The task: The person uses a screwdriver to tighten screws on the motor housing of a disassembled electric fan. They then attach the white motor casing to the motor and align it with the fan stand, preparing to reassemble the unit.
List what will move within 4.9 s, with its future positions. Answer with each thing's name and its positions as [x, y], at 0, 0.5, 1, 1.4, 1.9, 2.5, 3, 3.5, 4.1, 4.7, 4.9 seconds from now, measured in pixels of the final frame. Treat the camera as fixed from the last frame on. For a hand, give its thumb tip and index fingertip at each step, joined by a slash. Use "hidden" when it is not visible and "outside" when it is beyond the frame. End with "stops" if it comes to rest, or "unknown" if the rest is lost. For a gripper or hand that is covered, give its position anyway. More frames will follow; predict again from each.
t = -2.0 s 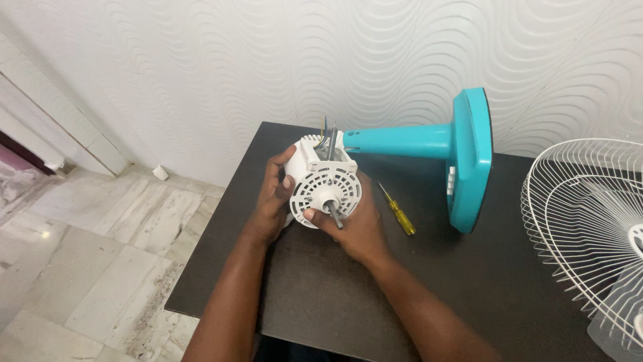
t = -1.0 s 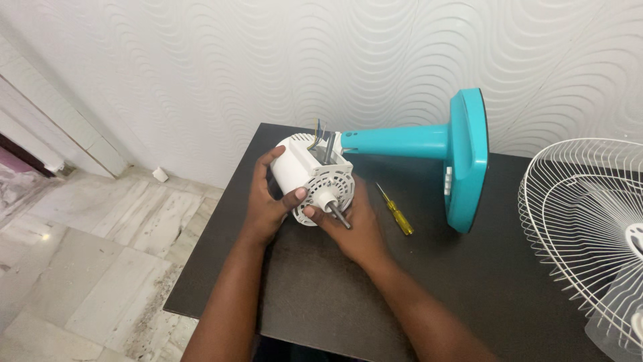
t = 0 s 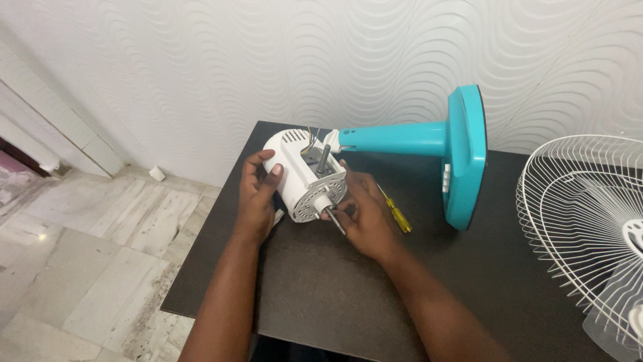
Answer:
left hand: [281, 169]/[272, 152] [290, 173]/[276, 146] [288, 175]/[277, 146] [287, 171]/[279, 156] [276, 164]/[275, 161] [283, 168]/[276, 170] [281, 169]/[258, 153] [280, 177]/[263, 157] [235, 166]/[244, 160] [259, 165]/[250, 147] [252, 164]/[245, 149]
right hand: [332, 215]/[341, 161] [334, 206]/[334, 164] [340, 189]/[328, 167] [322, 212]/[327, 168] [332, 201]/[331, 166] [332, 202]/[332, 165] [333, 201]/[338, 162] [339, 192]/[342, 175] [340, 189]/[342, 177] [338, 186]/[337, 174] [340, 184]/[339, 173]

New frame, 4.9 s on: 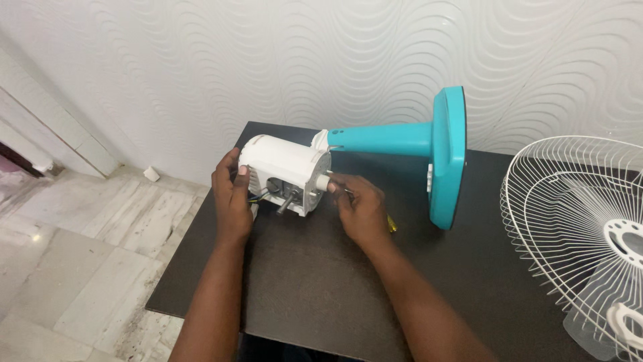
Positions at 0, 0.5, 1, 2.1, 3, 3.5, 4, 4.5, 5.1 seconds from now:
white fan motor housing: [284, 174] [281, 181] [284, 181] [301, 175] [303, 171] [303, 171] [305, 170] [302, 172] [302, 166]
left hand: [242, 166]/[237, 151] [244, 166]/[240, 160] [250, 165]/[247, 161] [271, 168]/[257, 158] [304, 198]/[268, 150] [311, 208]/[265, 148] [312, 207]/[266, 148] [310, 207]/[267, 148] [267, 167]/[257, 163]
right hand: [331, 186]/[330, 175] [330, 196]/[325, 168] [313, 225]/[329, 172] [318, 176]/[333, 209] [314, 196]/[326, 206] [319, 209]/[335, 201] [315, 199]/[320, 193] [321, 200]/[335, 188] [322, 193]/[324, 182]

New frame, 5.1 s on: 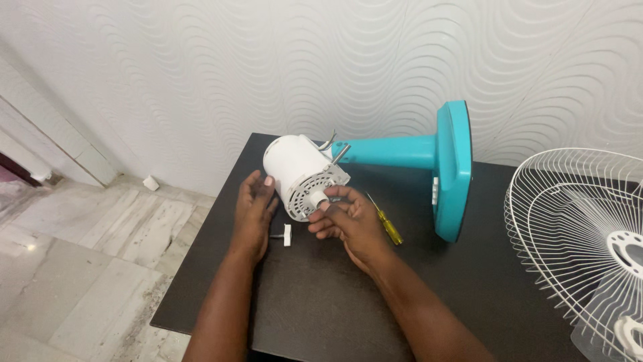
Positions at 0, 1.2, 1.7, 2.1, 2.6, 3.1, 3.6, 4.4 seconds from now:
white fan motor housing: [304, 177] [297, 166] [284, 154] [276, 152] [271, 160] [273, 162] stops
turquoise fan stand with base: [429, 157] [429, 157] [429, 157] [436, 160] [434, 158] [434, 158] [438, 161] [440, 168]
left hand: [269, 178]/[258, 173] [280, 162]/[259, 154] [278, 160]/[251, 147] [276, 159]/[242, 146] [265, 168]/[237, 150] [268, 173]/[241, 152] [270, 177]/[247, 150] [270, 180]/[251, 145]
right hand: [324, 204]/[326, 193] [339, 191]/[327, 186] [407, 164]/[405, 163] [402, 164]/[413, 165] [425, 157]/[416, 156] [432, 158]/[419, 158] [434, 159]/[422, 157] [438, 163]/[427, 157]

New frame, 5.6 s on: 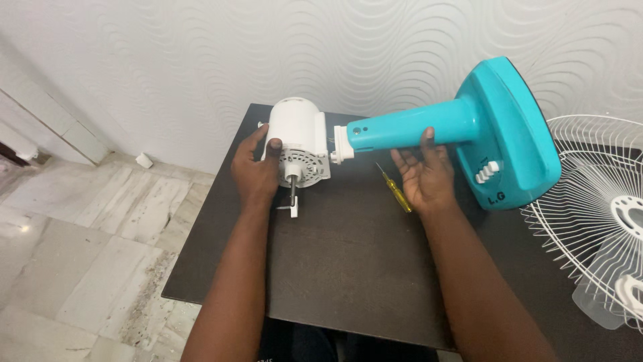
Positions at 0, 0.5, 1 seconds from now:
left hand: [282, 139]/[266, 128] [283, 143]/[269, 128] [298, 148]/[269, 164]
right hand: [430, 132]/[425, 127] [420, 131]/[418, 132] [403, 137]/[405, 130]

